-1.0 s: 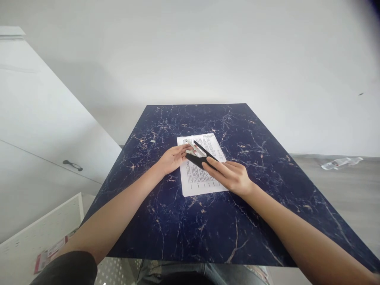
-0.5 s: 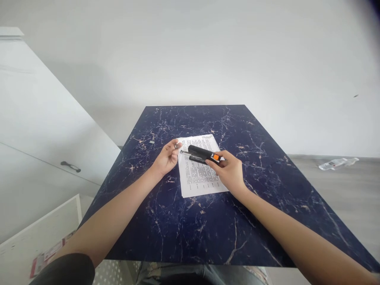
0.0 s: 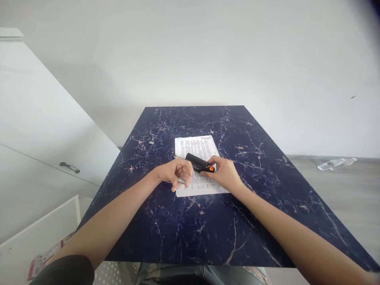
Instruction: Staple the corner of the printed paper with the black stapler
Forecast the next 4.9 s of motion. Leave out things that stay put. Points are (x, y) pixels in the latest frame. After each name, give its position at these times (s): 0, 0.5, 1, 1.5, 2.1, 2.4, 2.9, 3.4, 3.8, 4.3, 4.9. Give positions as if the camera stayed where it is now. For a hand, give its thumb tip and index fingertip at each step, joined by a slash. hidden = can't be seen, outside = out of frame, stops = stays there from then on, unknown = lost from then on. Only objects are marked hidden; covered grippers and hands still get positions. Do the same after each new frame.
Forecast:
strip of staples: (181, 181) (186, 182) (220, 161) (245, 146) (241, 144) stops
strip of staples: (151, 143) (151, 143) (151, 143) (151, 143) (157, 145) (161, 146) (167, 148) (181, 157) (180, 157) (180, 157) hidden
left hand: (175, 185)/(190, 176) (180, 204)/(202, 188) (178, 197)/(202, 179) (151, 145)/(153, 139) (153, 145)/(157, 143) (157, 139)/(160, 139) (174, 147)/(173, 144) (180, 156)/(183, 156) (181, 158)/(184, 158) (181, 159)/(183, 158) (174, 150)/(176, 148)
right hand: (203, 172)/(209, 168) (190, 201)/(183, 199) (197, 195)/(190, 197) (244, 143)/(244, 143) (240, 147)/(240, 140) (240, 147)/(242, 139) (242, 147)/(243, 141) (244, 148)/(243, 143) (244, 148)/(243, 143) (243, 148)/(243, 143) (247, 143)/(246, 140)

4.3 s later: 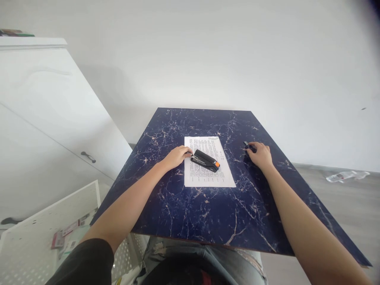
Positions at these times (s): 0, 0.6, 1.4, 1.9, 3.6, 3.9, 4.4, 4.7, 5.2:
black stapler: (205, 161) (205, 161) (205, 159) (205, 159) (271, 193) stops
left hand: (190, 154)/(192, 154) (184, 146)/(187, 144) (190, 153)/(193, 152) (193, 154)/(196, 154) (189, 153)/(181, 158) (189, 154)/(176, 158) (190, 155)/(176, 159) stops
right hand: (248, 149)/(248, 145) (251, 144)/(251, 142) (209, 167)/(207, 154) (207, 168)/(207, 154) unknown

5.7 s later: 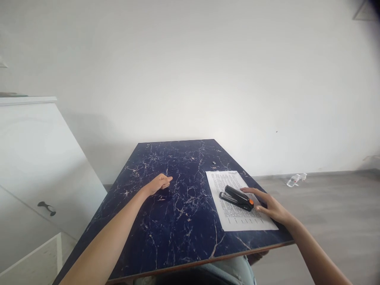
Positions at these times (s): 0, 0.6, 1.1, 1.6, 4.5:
black stapler: (237, 198) (231, 198) (166, 200) (148, 204) (146, 201)
printed paper: (236, 198) (230, 199) (168, 201) (149, 205) (153, 204)
left hand: (172, 178)/(160, 184) (180, 185)/(165, 190) unknown
right hand: (254, 207)/(242, 191) (241, 209)/(232, 195) (172, 214)/(168, 200) (150, 218)/(150, 204) (150, 209)/(145, 200)

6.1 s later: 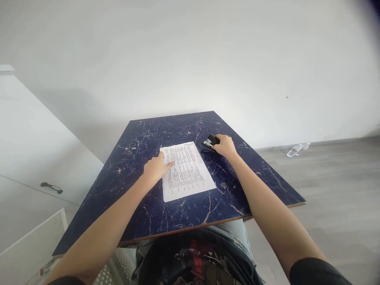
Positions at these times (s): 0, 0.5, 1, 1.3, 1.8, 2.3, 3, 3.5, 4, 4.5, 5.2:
black stapler: (213, 142) (211, 145) (211, 145) (209, 146) (211, 149) (208, 152) (206, 155) (204, 156) stops
printed paper: (185, 169) (182, 169) (178, 165) (170, 166) stops
left hand: (174, 162)/(164, 159) (173, 160)/(169, 158) (203, 182)/(197, 164) (200, 180)/(195, 164) (204, 185)/(199, 169) (196, 176)/(193, 162) (199, 179)/(198, 167) (199, 181)/(200, 168) stops
right hand: (215, 146)/(213, 142) (215, 149)/(209, 143) (211, 147)/(210, 144) (209, 148)/(208, 145) (208, 150)/(207, 148) (205, 155)/(203, 151) (202, 159)/(199, 155) (198, 148)/(196, 153) (201, 144)/(199, 152) stops

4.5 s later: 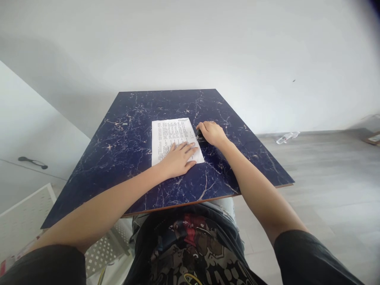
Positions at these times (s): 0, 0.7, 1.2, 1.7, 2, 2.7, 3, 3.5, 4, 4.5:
black stapler: (202, 135) (201, 135) (199, 138) (201, 137) (202, 136) (213, 134) (212, 133) (190, 129) (188, 136) (187, 137)
left hand: (195, 161)/(199, 149) (195, 162)/(199, 150) (195, 162)/(199, 150) (195, 162)/(198, 149) (195, 162)/(198, 150) (196, 161)/(198, 150) (191, 154)/(191, 151) (196, 158)/(199, 155) (166, 126)/(170, 131) (163, 127)/(169, 127)
right hand: (201, 124)/(197, 131) (199, 125)/(199, 133) (198, 129)/(200, 135) (197, 128)/(199, 134) (203, 122)/(202, 133) (213, 139)/(211, 133) (215, 138)/(216, 135) (191, 135)/(195, 133) (194, 130)/(195, 129) (195, 134)/(191, 134)

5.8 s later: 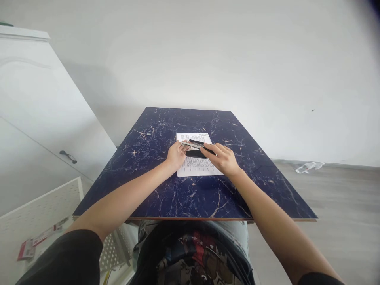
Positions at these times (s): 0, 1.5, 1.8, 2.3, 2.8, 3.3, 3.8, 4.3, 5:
strip of staples: hidden hidden hidden hidden hidden hidden hidden (174, 134) (181, 139)
left hand: (179, 140)/(185, 140) (201, 152)/(197, 145) (203, 154)/(200, 149) (204, 155)/(202, 151) (183, 136)/(183, 141) (156, 140)/(154, 131) (155, 141)/(160, 137) (171, 136)/(175, 132) (185, 142)/(183, 139)
right hand: (209, 154)/(200, 151) (206, 148)/(207, 144) (202, 159)/(198, 152) (204, 155)/(201, 152) (223, 141)/(222, 140) (233, 139)/(233, 139) (237, 142)/(235, 139) (222, 139)/(220, 138) (209, 147)/(207, 145)

